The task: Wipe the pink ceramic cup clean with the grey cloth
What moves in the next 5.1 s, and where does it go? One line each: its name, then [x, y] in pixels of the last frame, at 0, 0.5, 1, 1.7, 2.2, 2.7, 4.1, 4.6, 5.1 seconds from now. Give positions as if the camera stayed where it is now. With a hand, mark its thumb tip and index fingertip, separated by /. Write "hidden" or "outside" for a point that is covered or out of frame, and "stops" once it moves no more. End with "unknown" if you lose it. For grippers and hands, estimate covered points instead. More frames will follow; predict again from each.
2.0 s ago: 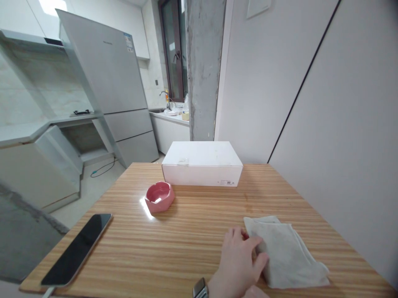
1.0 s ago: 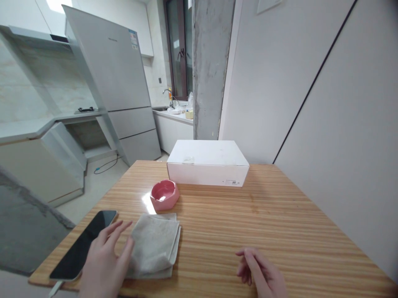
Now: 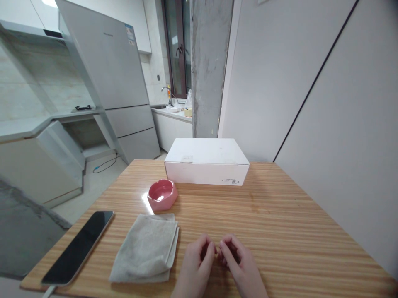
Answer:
pink ceramic cup: [163, 195] [163, 195] [163, 195] [163, 195] [163, 195] [163, 195] [162, 194] [178, 188] [208, 194]
left hand: [214, 242]/[216, 258] [214, 243]/[216, 258] [215, 243]/[217, 258] [215, 244]/[218, 258] [217, 245]/[220, 259] [218, 247]/[222, 259] [167, 196]/[156, 175] [183, 195]/[175, 177] [215, 203]/[206, 181]

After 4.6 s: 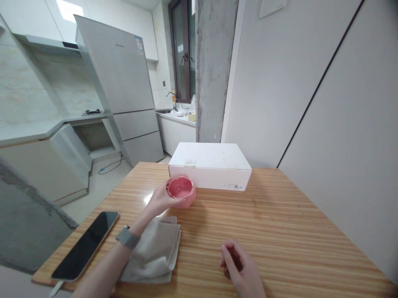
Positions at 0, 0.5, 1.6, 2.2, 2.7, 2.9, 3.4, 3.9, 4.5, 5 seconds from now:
pink ceramic cup: [181, 191] [210, 198] [210, 199] [210, 199] [210, 199] [210, 198] [207, 199] [206, 205] [205, 214] [202, 220]
grey cloth: [152, 250] [152, 250] [155, 242] [217, 250] [261, 211] [244, 186] [215, 196] [212, 216] [217, 208] [213, 211]
left hand: [185, 199]/[178, 181] [217, 208]/[209, 186] [155, 265]/[165, 259] [228, 278]/[239, 268] [210, 217]/[201, 184] [215, 216]/[207, 185] [218, 212]/[204, 182] [202, 190]/[211, 202] [206, 196]/[210, 199] [206, 199]/[204, 210]
right hand: [222, 248]/[221, 258] [221, 248]/[221, 257] [225, 239]/[223, 252] [224, 230]/[218, 238] [268, 205]/[267, 199] [240, 187]/[237, 182] [218, 210]/[212, 193] [216, 239]/[203, 216] [211, 229]/[202, 214] [206, 231]/[197, 219]

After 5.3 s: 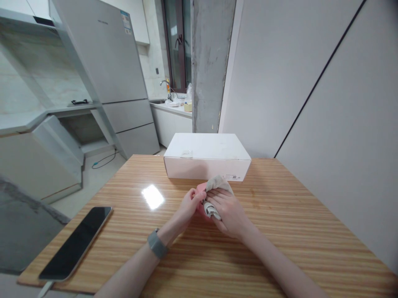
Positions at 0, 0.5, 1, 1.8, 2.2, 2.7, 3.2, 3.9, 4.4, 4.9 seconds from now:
pink ceramic cup: [203, 201] [200, 212] [204, 199] [205, 205] [205, 199] [203, 211] [205, 198] [203, 204] [204, 201] [203, 197]
grey cloth: [216, 195] [211, 203] [219, 196] [218, 196] [221, 192] [215, 198] [221, 192] [218, 195] [219, 194] [219, 190]
left hand: [207, 191]/[205, 196] [204, 192]/[204, 204] [208, 193]/[209, 194] [206, 194]/[208, 195] [209, 194]/[206, 195] [206, 191]/[212, 196] [206, 189]/[214, 188] [206, 189]/[206, 195] [206, 188]/[207, 191] [201, 186]/[205, 190]
right hand: [208, 213]/[200, 203] [205, 226]/[197, 216] [208, 213]/[202, 203] [211, 213]/[207, 212] [210, 205]/[204, 199] [210, 216]/[204, 214] [211, 209]/[204, 198] [207, 210]/[201, 202] [207, 206]/[202, 199] [209, 205]/[201, 195]

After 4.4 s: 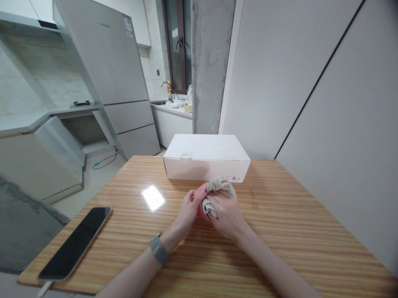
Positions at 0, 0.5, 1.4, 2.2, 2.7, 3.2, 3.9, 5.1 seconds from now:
pink ceramic cup: [203, 202] [202, 198] [203, 199] [204, 199] [201, 213] [205, 205] [206, 202] [202, 210]
left hand: [205, 189]/[207, 192] [200, 187]/[204, 191] [209, 193]/[208, 188] [209, 195]/[209, 192] [204, 190]/[211, 198] [201, 187]/[212, 193] [206, 192]/[215, 193] [203, 189]/[211, 194]
right hand: [205, 206]/[201, 200] [208, 206]/[200, 196] [208, 208]/[201, 198] [209, 207]/[204, 203] [207, 218]/[203, 217] [212, 214]/[207, 212] [212, 214]/[206, 207] [207, 221]/[202, 214]

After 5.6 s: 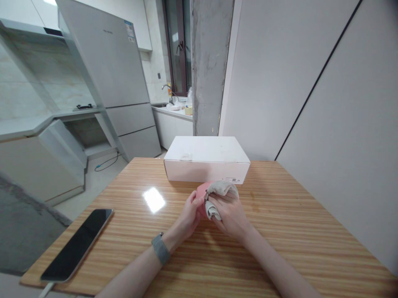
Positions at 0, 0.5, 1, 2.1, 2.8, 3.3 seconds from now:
pink ceramic cup: [205, 199] [201, 215] [206, 198] [203, 203] [200, 210] [206, 201]
grey cloth: [220, 197] [214, 205] [223, 193] [220, 202] [215, 207] [221, 200]
left hand: [206, 195]/[210, 189] [204, 192]/[207, 205] [204, 194]/[208, 194] [202, 191]/[213, 192] [205, 191]/[210, 202] [203, 191]/[210, 195]
right hand: [210, 211]/[203, 200] [207, 224]/[201, 218] [212, 207]/[206, 198] [211, 223]/[203, 204] [208, 227]/[198, 210] [211, 218]/[204, 208]

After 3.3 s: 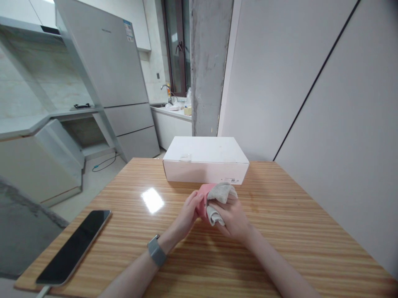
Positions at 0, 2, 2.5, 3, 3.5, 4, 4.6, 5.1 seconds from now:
pink ceramic cup: [205, 202] [199, 194] [208, 212] [207, 199] [214, 213] [212, 202] [212, 204] [218, 210]
grey cloth: [220, 201] [230, 182] [223, 193] [225, 192] stops
left hand: [202, 192]/[210, 196] [187, 182]/[198, 181] [197, 190]/[209, 196] [200, 191]/[208, 188] [201, 193]/[213, 201] [199, 190]/[209, 196] [201, 193]/[211, 194] [203, 194]/[213, 204]
right hand: [210, 219]/[204, 209] [239, 175]/[229, 172] [219, 189]/[214, 195] [223, 188]/[218, 187] [225, 186]/[218, 192] [226, 186]/[219, 188] stops

